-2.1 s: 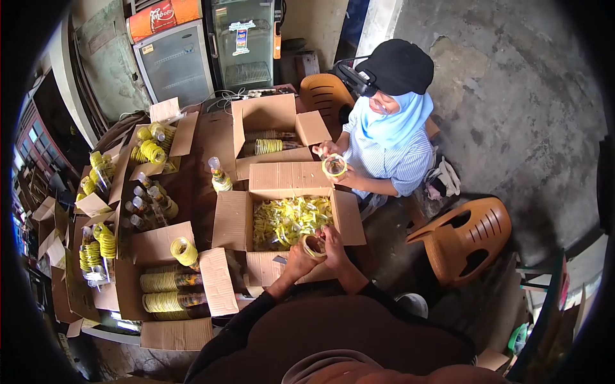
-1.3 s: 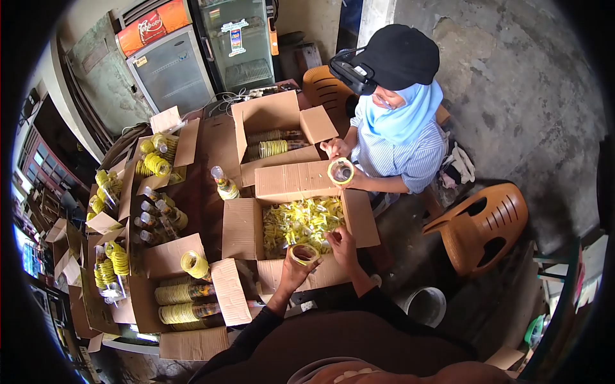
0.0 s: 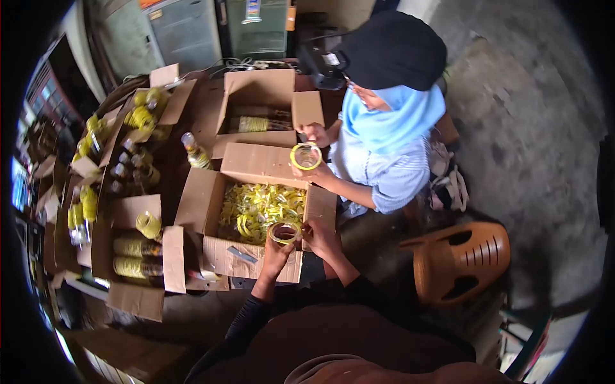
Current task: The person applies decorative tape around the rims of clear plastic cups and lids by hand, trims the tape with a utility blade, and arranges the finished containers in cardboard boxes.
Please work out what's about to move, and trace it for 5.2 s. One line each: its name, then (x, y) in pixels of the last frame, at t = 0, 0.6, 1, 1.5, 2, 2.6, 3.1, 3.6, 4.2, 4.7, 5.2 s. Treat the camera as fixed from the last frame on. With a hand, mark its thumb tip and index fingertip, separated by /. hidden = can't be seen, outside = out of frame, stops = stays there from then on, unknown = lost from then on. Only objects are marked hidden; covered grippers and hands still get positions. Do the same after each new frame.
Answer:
clear plastic cup with yellow rim: (284, 233) (264, 236) (212, 245) (208, 235) (201, 225) (230, 235) (254, 238) (228, 240) (193, 237) (218, 246) (229, 253)
metal utility blade: (242, 254) (242, 254) (242, 254) (247, 248) (236, 227) (260, 240) (266, 225) (244, 217) (247, 240) (250, 255) (250, 255)
left hand: (298, 239)/(285, 223) (280, 239)/(256, 221) (229, 242)/(212, 235) (216, 242)/(207, 224) (215, 228)/(200, 218) (247, 233)/(223, 226) (272, 239)/(246, 228) (247, 243)/(224, 229) (193, 237)/(185, 212) (218, 236)/(211, 215) (223, 244)/(221, 224)
right hand: (303, 230)/(304, 224) (274, 245)/(272, 233) (261, 250)/(261, 241) (251, 250)/(251, 240) (242, 235)/(242, 229) (260, 236)/(256, 231) (277, 227)/(275, 220) (259, 221)/(258, 216) (252, 247)/(253, 239) (225, 224)/(227, 213) (268, 211)/(271, 209)

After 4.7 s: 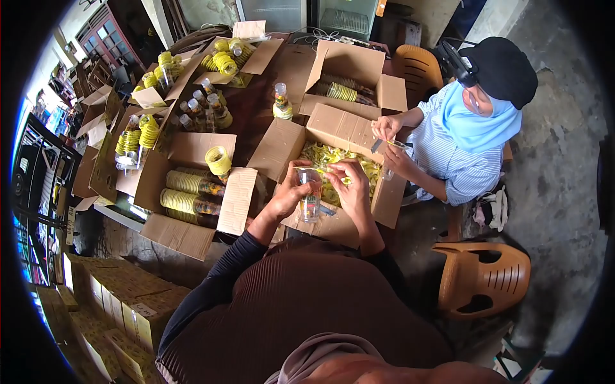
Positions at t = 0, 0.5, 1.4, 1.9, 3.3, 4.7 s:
clear plastic cup with yellow rim: (309, 192) (321, 200) (322, 188) (307, 179) (330, 210) (337, 203)
metal utility blade: (327, 211) (327, 211) (327, 211) (327, 211) (346, 197) (352, 195)
left hand: (315, 182)/(308, 161) (322, 189)/(317, 172) (333, 194)/(316, 174) (317, 189)/(300, 159) (329, 209)/(326, 209) (340, 207)/(336, 201)
right hand: (328, 171)/(334, 161) (357, 173)/(359, 172) (342, 189)/(341, 190) (344, 179)/(348, 177) (351, 201)/(354, 197) (352, 198)/(355, 195)

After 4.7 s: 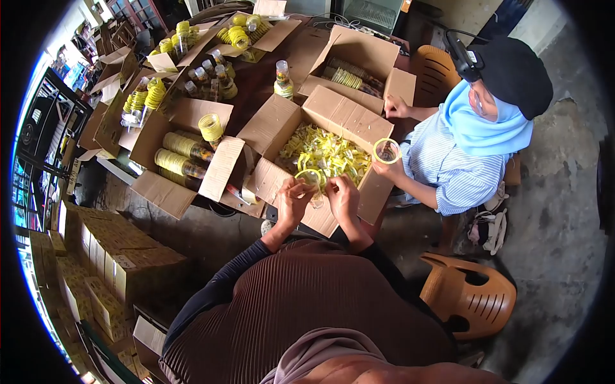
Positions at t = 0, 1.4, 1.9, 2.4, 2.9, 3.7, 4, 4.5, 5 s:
clear plastic cup with yellow rim: (311, 184) (307, 167) (324, 178) (321, 184) (300, 188) (299, 177) (304, 179) (311, 182) (304, 185)
metal utility blade: (326, 179) (320, 175) (337, 180) (336, 192) (318, 192) (312, 182) (317, 185) (323, 184) (315, 186)
left hand: (314, 189)/(311, 182) (311, 171)/(305, 169) (326, 188)/(323, 185) (318, 197)/(317, 194) (303, 200)/(287, 175) (300, 187)/(302, 161) (300, 188)/(301, 168) (301, 187)/(298, 175) (295, 190)/(292, 177)
right hand: (329, 182)/(331, 180) (325, 179)/(330, 173) (339, 182)/(343, 180) (340, 194)/(344, 190) (324, 188)/(327, 189) (323, 192)/(323, 185) (327, 200)/(328, 192) (330, 197)/(332, 190) (319, 191)/(323, 189)

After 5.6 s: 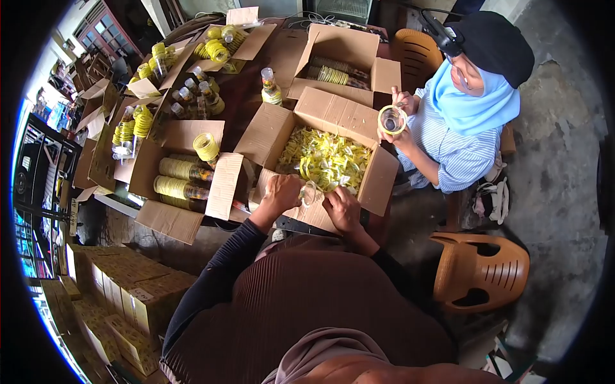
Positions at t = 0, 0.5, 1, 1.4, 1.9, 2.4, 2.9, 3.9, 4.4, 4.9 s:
clear plastic cup with yellow rim: (307, 194) (305, 195) (303, 190) (301, 186) (312, 186) (315, 187) (311, 191) (241, 160) (187, 124) (203, 138)
metal utility blade: (320, 193) (316, 191) (315, 188) (314, 190) (324, 192) (331, 184) (323, 187) (310, 194) (308, 194) (314, 196)
left hand: (296, 200)/(297, 187) (293, 195)/(299, 184) (291, 192)/(302, 178) (292, 187)/(303, 175) (301, 185)/(315, 173) (306, 185)/(319, 175) (304, 187)/(312, 178) (251, 168)/(243, 150) (198, 126)/(182, 111) (208, 140)/(199, 127)
right hand: (326, 196)/(328, 195) (321, 193)/(323, 191) (318, 189)/(319, 188) (320, 193)/(322, 191) (332, 192)/(335, 191) (339, 184)/(342, 182) (328, 186)/(331, 182) (317, 191)/(320, 186) (312, 195)/(314, 193) (316, 214)/(317, 211)

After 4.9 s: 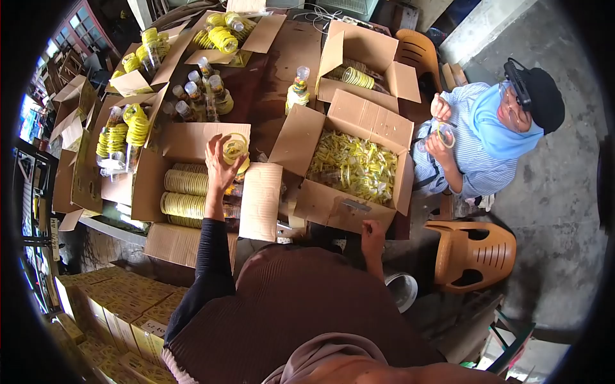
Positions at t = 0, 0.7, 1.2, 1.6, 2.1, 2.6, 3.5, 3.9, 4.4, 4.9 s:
clear plastic cup with yellow rim: hidden hidden hidden (336, 172) (375, 180) (393, 188) (416, 202) (401, 206) (375, 201) (379, 210)
clear plastic cup with yellow rim: hidden hidden hidden hidden hidden hidden (338, 158) (338, 171) (344, 173) (344, 173)
left hand: (244, 151)/(230, 135) (243, 154)/(240, 142) (218, 158)/(216, 146) (263, 188)/(260, 174) (360, 186)/(365, 167) (373, 193)/(381, 176) (340, 173)/(334, 151) (341, 181)/(337, 150) (372, 215)/(377, 186) (382, 216)/(382, 195)
right hand: (364, 223)/(365, 220) (358, 220)/(359, 217) (352, 180)/(357, 174) (347, 170)/(352, 169) (388, 183)/(392, 183) (409, 191)/(413, 191) (416, 217)/(417, 212) (400, 221)/(402, 213) (389, 209)/(394, 201) (390, 201)/(393, 196)

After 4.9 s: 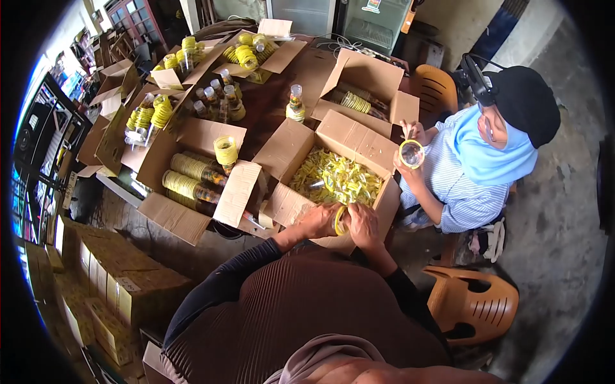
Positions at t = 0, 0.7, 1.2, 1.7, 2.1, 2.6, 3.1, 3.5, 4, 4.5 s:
clear plastic cup with yellow rim: (335, 220) (338, 221) (324, 211) (323, 202) (327, 202) (333, 204) (330, 203) (322, 198) (324, 203) (334, 204)
left hand: (339, 228)/(341, 206) (346, 224)/(342, 210) (328, 222)/(327, 200) (315, 220)/(337, 191) (328, 218)/(345, 190) (343, 213)/(344, 190) (340, 214)/(338, 186) (323, 205)/(318, 179) (325, 212)/(330, 193) (324, 210)/(331, 208)
right hand: (347, 212)/(351, 208) (349, 208)/(350, 210) (345, 202)/(348, 201) (327, 214)/(328, 211) (330, 212)/(336, 211) (344, 197)/(346, 200) (358, 189)/(359, 191) (334, 200)/(341, 198) (334, 199)/(337, 203) (345, 203)/(347, 206)

